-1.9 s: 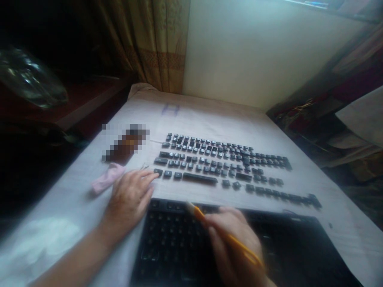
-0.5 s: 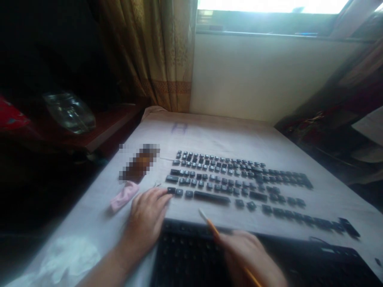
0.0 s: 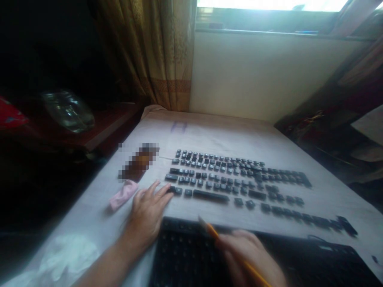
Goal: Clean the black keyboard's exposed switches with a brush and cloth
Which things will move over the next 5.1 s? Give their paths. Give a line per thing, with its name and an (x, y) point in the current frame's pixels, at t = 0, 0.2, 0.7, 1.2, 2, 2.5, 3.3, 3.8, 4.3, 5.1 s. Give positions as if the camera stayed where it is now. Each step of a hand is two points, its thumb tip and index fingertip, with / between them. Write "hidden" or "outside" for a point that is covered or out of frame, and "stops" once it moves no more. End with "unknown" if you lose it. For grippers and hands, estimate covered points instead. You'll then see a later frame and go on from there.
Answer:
orange-handled cleaning brush: (233, 252) (238, 256) (234, 262) (222, 250) (223, 251) (223, 246) (212, 255) (212, 254) (215, 257) (212, 254)
right hand: (228, 249)/(219, 244) (230, 251)/(220, 243) (226, 256)/(214, 245) (215, 244)/(202, 238) (218, 245)/(206, 242) (217, 242)/(205, 234) (206, 243)/(196, 241) (207, 242)/(195, 242) (208, 246)/(196, 243) (207, 244)/(194, 240)

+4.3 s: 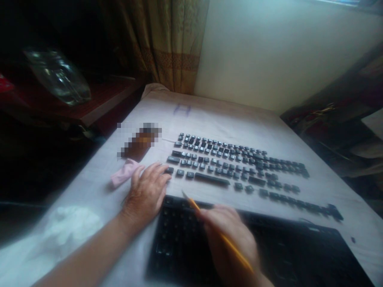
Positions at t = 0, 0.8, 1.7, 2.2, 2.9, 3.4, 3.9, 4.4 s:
orange-handled cleaning brush: (217, 231) (214, 229) (202, 224) (199, 223) (199, 224) (212, 238) (195, 239) (204, 240)
left hand: (162, 184)/(170, 178) (163, 183)/(170, 179) (162, 184)/(168, 180) (162, 184)/(168, 180) (163, 184)/(168, 180) (155, 189)/(155, 191) (158, 205)/(147, 212) (156, 210)/(146, 213)
right hand: (209, 222)/(198, 219) (208, 221)/(197, 217) (194, 220)/(184, 215) (192, 218)/(181, 216) (195, 219)/(184, 211) (206, 232)/(199, 232) (193, 235)/(183, 238) (200, 233)/(189, 231)

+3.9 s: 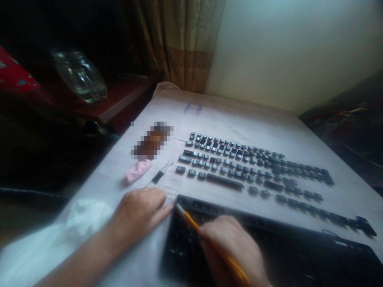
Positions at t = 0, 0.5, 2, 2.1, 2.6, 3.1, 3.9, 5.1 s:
orange-handled cleaning brush: (212, 242) (221, 244) (212, 240) (215, 239) (220, 242) (216, 236) (220, 234) (229, 240)
right hand: (209, 237)/(200, 240) (215, 236)/(205, 233) (204, 239)/(198, 237) (207, 239)/(200, 233) (213, 238)/(207, 235) (212, 230)/(203, 228) (216, 230)/(207, 231) (224, 236)/(211, 235)

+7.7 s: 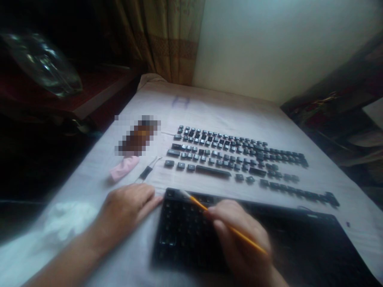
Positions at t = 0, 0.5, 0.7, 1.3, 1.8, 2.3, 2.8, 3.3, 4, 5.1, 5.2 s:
orange-handled cleaning brush: (223, 222) (234, 219) (245, 222) (233, 223) (239, 221) (230, 223) (238, 223) (240, 224) (237, 223) stops
right hand: (220, 221)/(208, 220) (229, 217)/(216, 212) (239, 218)/(231, 217) (230, 219)/(220, 224) (234, 222)/(225, 219) (229, 225)/(220, 226) (233, 224)/(225, 225) (233, 221)/(225, 225) (234, 223)/(225, 223) stops

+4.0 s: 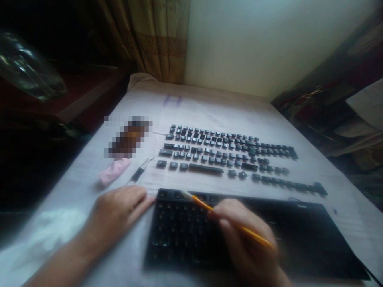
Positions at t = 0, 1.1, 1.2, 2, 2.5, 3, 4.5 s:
orange-handled cleaning brush: (226, 219) (227, 217) (227, 217) (235, 217) (226, 217) (230, 217) (260, 203)
right hand: (223, 219)/(213, 221) (226, 216)/(216, 220) (225, 218)/(214, 219) (230, 216)/(220, 217) (226, 217)/(217, 219) (228, 217)/(219, 218) (251, 199)/(244, 198)

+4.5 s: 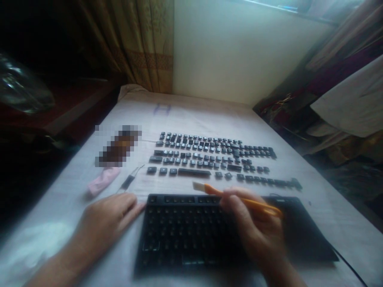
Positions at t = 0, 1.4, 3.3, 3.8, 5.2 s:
orange-handled cleaning brush: (237, 199) (241, 212) (237, 214) (233, 222) (236, 217)
right hand: (230, 196)/(224, 196) (236, 209)/(229, 209) (233, 213)/(225, 211) (227, 220)/(218, 220) (229, 216)/(220, 214)

